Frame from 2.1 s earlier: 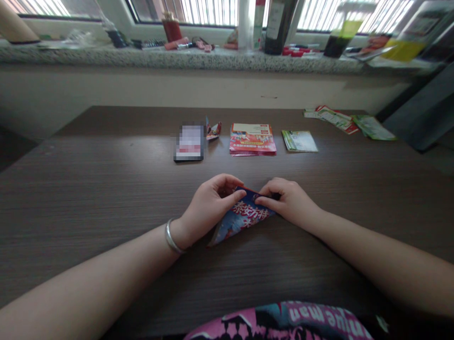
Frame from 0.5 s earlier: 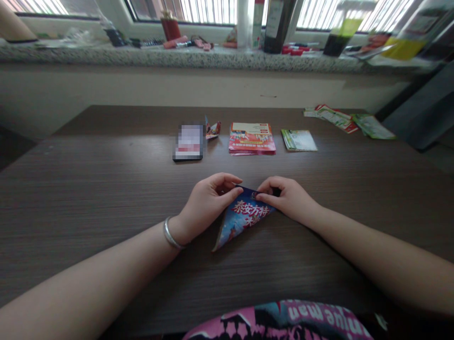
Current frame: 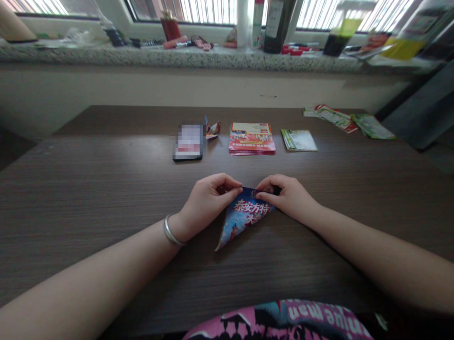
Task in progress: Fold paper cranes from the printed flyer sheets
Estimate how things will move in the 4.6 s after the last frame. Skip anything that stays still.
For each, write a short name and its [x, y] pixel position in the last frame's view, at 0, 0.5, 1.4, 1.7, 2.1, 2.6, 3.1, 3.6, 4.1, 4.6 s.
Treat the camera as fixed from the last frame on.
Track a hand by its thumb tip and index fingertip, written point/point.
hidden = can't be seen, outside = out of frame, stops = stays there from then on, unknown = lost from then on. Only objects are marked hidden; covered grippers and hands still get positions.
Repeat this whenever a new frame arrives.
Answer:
blue printed flyer folded into a triangle: [244, 211] [239, 200] [238, 199] [238, 199] [238, 199] [241, 200] [239, 200] [239, 200] [239, 200] [242, 197]
left hand: [242, 190]/[241, 189] [235, 180]/[233, 181] [231, 181]/[231, 181] [230, 181]/[231, 182] [231, 181]/[231, 182] [234, 180]/[234, 178] [235, 181]/[232, 176] [235, 181]/[232, 176] [235, 181]/[233, 178] [238, 197]/[241, 193]
right hand: [256, 196]/[256, 193] [257, 214]/[244, 205] [255, 214]/[240, 208] [254, 216]/[242, 211] [256, 219]/[246, 213] [259, 192]/[258, 182] [259, 189]/[260, 192] [259, 189]/[258, 192] [259, 191]/[258, 193] [260, 189]/[265, 194]

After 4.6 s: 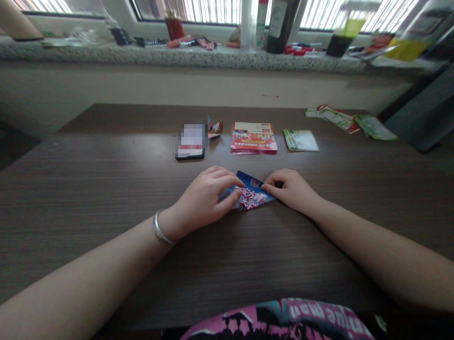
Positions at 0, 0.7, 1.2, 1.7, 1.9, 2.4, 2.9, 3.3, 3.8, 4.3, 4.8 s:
blue printed flyer folded into a triangle: [245, 194] [248, 186] [248, 185] [245, 198] [246, 199] [245, 199] [243, 199] [240, 198] stops
left hand: [241, 194]/[244, 189] [247, 210]/[256, 198] [248, 209]/[257, 194] [239, 180]/[239, 175] [241, 180]/[240, 181] [240, 181]/[242, 179] [240, 179]/[241, 177] [238, 179]/[240, 176] [237, 177]/[238, 173] stops
right hand: [262, 186]/[267, 192] [266, 181]/[270, 187] [265, 181]/[269, 187] [261, 187]/[266, 191] [260, 188]/[265, 191] [260, 189]/[264, 191] [260, 189]/[261, 189] [255, 212]/[247, 210] stops

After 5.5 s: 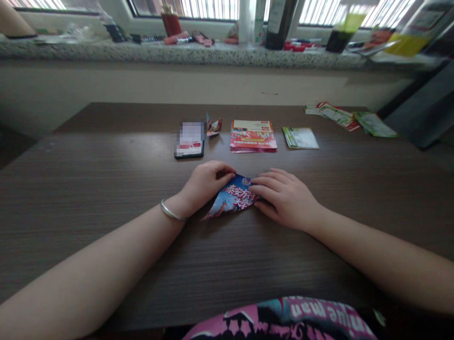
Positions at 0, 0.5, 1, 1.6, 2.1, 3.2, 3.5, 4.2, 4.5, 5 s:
left hand: [233, 175]/[235, 175] [236, 174]/[238, 171] [238, 175]/[237, 166] [237, 176]/[236, 172] [237, 175]/[234, 170] [234, 179]/[234, 180] [234, 179]/[234, 181] [236, 181]/[234, 184] [234, 196]/[234, 187] [247, 199]/[245, 185]
right hand: [258, 203]/[250, 190] [260, 189]/[259, 189] [260, 187]/[262, 189] [261, 185]/[258, 187] [261, 185]/[260, 184] [259, 186]/[260, 186] [258, 187]/[256, 184] [257, 190]/[255, 189] [255, 191]/[253, 190] [257, 185]/[255, 185]

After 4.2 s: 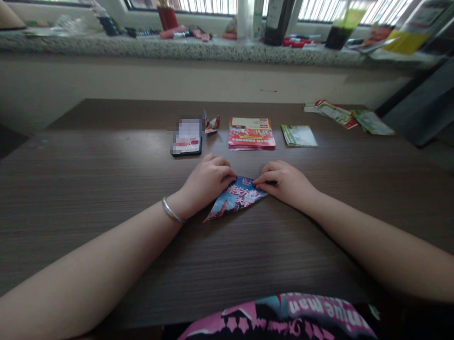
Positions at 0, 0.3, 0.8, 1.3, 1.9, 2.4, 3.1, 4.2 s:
blue printed flyer folded into a triangle: [238, 194] [237, 195] [241, 188] [242, 187] [244, 186] [245, 186] [246, 188] [248, 171]
left hand: [236, 178]/[234, 180] [234, 193]/[234, 184] [247, 195]/[246, 182] [249, 201]/[245, 192] [246, 197]/[248, 191] [245, 197]/[246, 189] [243, 199]/[246, 191] [241, 191]/[248, 193]
right hand: [257, 186]/[255, 186] [255, 187]/[253, 187] [257, 182]/[255, 182] [258, 182]/[255, 182] [257, 195]/[251, 192] [264, 203]/[251, 203] [289, 180]/[278, 190] [263, 194]/[254, 190]

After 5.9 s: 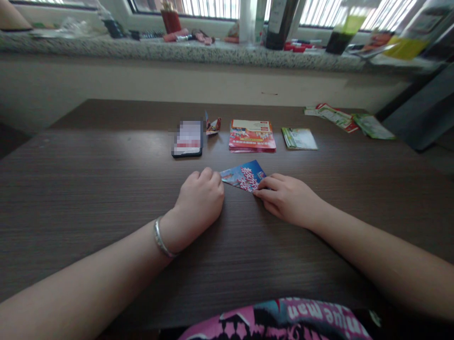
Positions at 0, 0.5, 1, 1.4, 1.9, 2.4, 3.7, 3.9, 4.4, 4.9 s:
left hand: [220, 190]/[218, 193] [204, 186]/[204, 186] [237, 204]/[248, 189] [236, 203]/[249, 191] [237, 204]/[249, 192] [224, 211]/[237, 196] [199, 189]/[199, 193] [222, 198]/[236, 186] [231, 203]/[246, 193] [213, 201]/[224, 200]
right hand: [263, 200]/[255, 197] [266, 200]/[258, 197] [265, 197]/[256, 195] [266, 197]/[257, 194] [264, 196]/[256, 195] [267, 197]/[258, 194] [271, 198]/[261, 195] [268, 199]/[260, 195] [261, 202]/[250, 193] [285, 199]/[277, 199]

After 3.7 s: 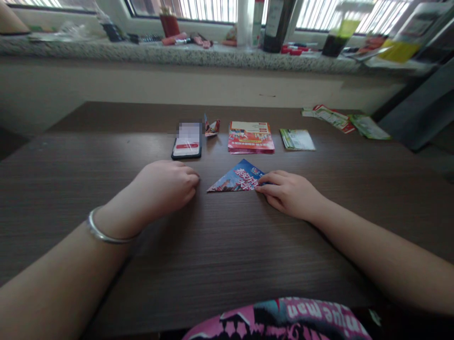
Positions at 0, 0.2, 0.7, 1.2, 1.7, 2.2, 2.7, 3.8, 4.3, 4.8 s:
blue printed flyer folded into a triangle: [244, 178] [243, 177] [241, 175] [243, 179] [244, 181] [245, 182] [246, 181] [253, 196] [242, 185] [240, 197]
left hand: [195, 186]/[195, 191] [218, 195]/[232, 183] [226, 200]/[242, 190] [209, 199]/[220, 198] [203, 199]/[214, 200] [204, 199]/[214, 200] [215, 193]/[215, 186] [238, 225]/[249, 190] [234, 211]/[236, 187] [229, 223]/[238, 185]
right hand: [267, 195]/[257, 192] [264, 195]/[256, 192] [257, 199]/[246, 191] [281, 195]/[273, 196] [291, 191]/[289, 195] [271, 191]/[262, 182] [273, 191]/[263, 181] [260, 196]/[260, 172] [258, 215]/[248, 195] [265, 211]/[254, 202]

